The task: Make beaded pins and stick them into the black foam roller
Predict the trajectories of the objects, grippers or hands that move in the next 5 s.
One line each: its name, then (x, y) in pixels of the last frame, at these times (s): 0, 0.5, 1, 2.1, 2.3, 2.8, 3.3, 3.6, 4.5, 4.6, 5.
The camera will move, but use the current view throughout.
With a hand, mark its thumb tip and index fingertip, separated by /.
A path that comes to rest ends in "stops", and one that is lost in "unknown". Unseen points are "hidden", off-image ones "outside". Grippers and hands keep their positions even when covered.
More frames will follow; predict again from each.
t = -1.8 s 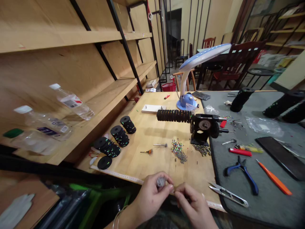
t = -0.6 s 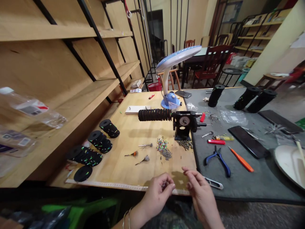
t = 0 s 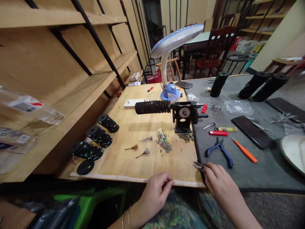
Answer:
silver thread snips: (200, 167) (207, 176) (188, 186) (205, 171) (211, 172) stops
left hand: (172, 181)/(172, 189) (170, 182)/(173, 188) (173, 186)/(176, 190) (169, 178)/(169, 185) (164, 176)/(165, 181) (138, 170)/(140, 174) (128, 195)/(131, 192) (128, 198)/(133, 190) (134, 195)/(135, 178) (135, 195)/(136, 179) (137, 194)/(137, 179)
right hand: (207, 173)/(202, 171) (209, 179)/(207, 182) (191, 188)/(189, 195) (204, 179)/(203, 168) (175, 184)/(171, 168) (151, 177)/(153, 185) (142, 178)/(144, 183) (140, 177)/(141, 183) (144, 177)/(145, 182) (148, 176)/(149, 182) (155, 175)/(158, 182)

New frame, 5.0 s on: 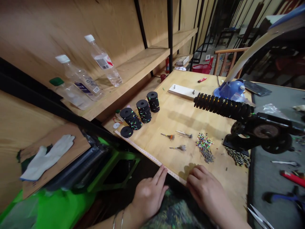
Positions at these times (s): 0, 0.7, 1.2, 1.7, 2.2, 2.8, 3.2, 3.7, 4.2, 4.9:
thin line with small beads: hidden hidden (193, 181) (192, 182) (188, 172) (188, 172) (184, 166) (187, 168) (185, 164) (192, 167)
left hand: (165, 185)/(166, 169) (165, 185)/(167, 170) (189, 185)/(195, 180) (187, 179)/(188, 182) (181, 171)/(179, 174) (184, 173)/(182, 175) (181, 166)/(179, 169) (183, 169)/(181, 170) (181, 165)/(179, 167) (180, 165)/(181, 169)
right hand: (188, 180)/(190, 189) (191, 182)/(194, 189) (196, 180)/(198, 188) (198, 180)/(197, 184) (201, 174)/(199, 179) (194, 172)/(192, 176) (204, 170)/(199, 171) (201, 169)/(196, 174) (210, 166)/(202, 167) (219, 170)/(204, 162)

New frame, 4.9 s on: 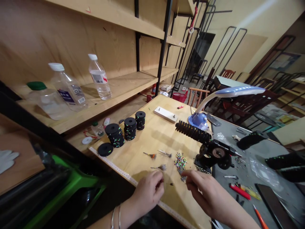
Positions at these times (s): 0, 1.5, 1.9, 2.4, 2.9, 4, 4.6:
thin line with small beads: (172, 184) (185, 178) (182, 179) (186, 177) (183, 178) (183, 177) (186, 172)
left hand: (161, 184)/(162, 188) (185, 181)/(183, 184) (176, 180)/(176, 185) (184, 180)/(183, 184) (178, 180)/(177, 185) (179, 178)/(180, 184) (184, 177)/(183, 181)
right hand: (192, 183)/(182, 178) (188, 176)/(189, 183) (189, 175)/(190, 182) (189, 173)/(189, 181) (189, 172)/(190, 181) (189, 170)/(190, 178) (188, 170)/(189, 178)

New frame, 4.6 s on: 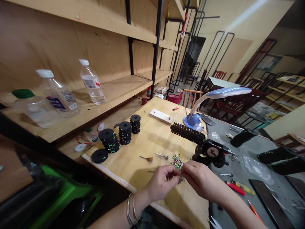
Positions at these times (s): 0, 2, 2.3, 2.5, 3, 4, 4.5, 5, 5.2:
black winder crank handle: hidden hidden (222, 172) (225, 171) (231, 169) (229, 165) stops
thin line with small beads: (182, 174) hidden hidden hidden (186, 140) (192, 133) (184, 137) (183, 146) (181, 142)
left hand: (180, 179)/(179, 183) (180, 172)/(172, 176) (186, 157)/(179, 163) (189, 150)/(182, 155) (190, 141)/(185, 143) (195, 130)/(188, 134) (186, 134)/(180, 138) (185, 148)/(179, 153) (184, 143)/(177, 148)
right hand: (183, 171)/(185, 179) (227, 169)/(218, 165) (226, 176)/(219, 173) unknown

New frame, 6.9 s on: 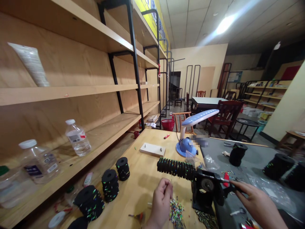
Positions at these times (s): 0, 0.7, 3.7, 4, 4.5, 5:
black winder crank handle: (231, 188) (228, 179) (226, 180) (228, 181) (227, 181) (226, 178)
left hand: (172, 182)/(172, 191) (171, 176)/(172, 185) unknown
right hand: (235, 187)/(229, 182) (228, 178)/(222, 176) (225, 180)/(220, 175) (227, 181)/(220, 175) (227, 182)/(220, 176) (225, 180)/(220, 174)

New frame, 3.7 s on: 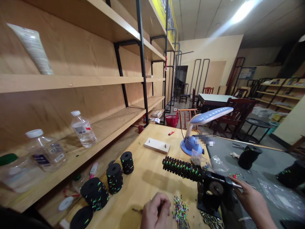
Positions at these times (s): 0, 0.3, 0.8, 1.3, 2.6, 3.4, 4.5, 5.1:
black winder crank handle: (235, 184) (238, 185) (237, 185) (236, 183) (241, 192) (242, 197) stops
right hand: (235, 184)/(228, 178) (236, 185)/(228, 178) (237, 186)/(228, 179) (235, 184)/(229, 178) (246, 193)/(240, 183) (251, 200)/(245, 189) (252, 203)/(245, 190) (248, 197)/(242, 185)

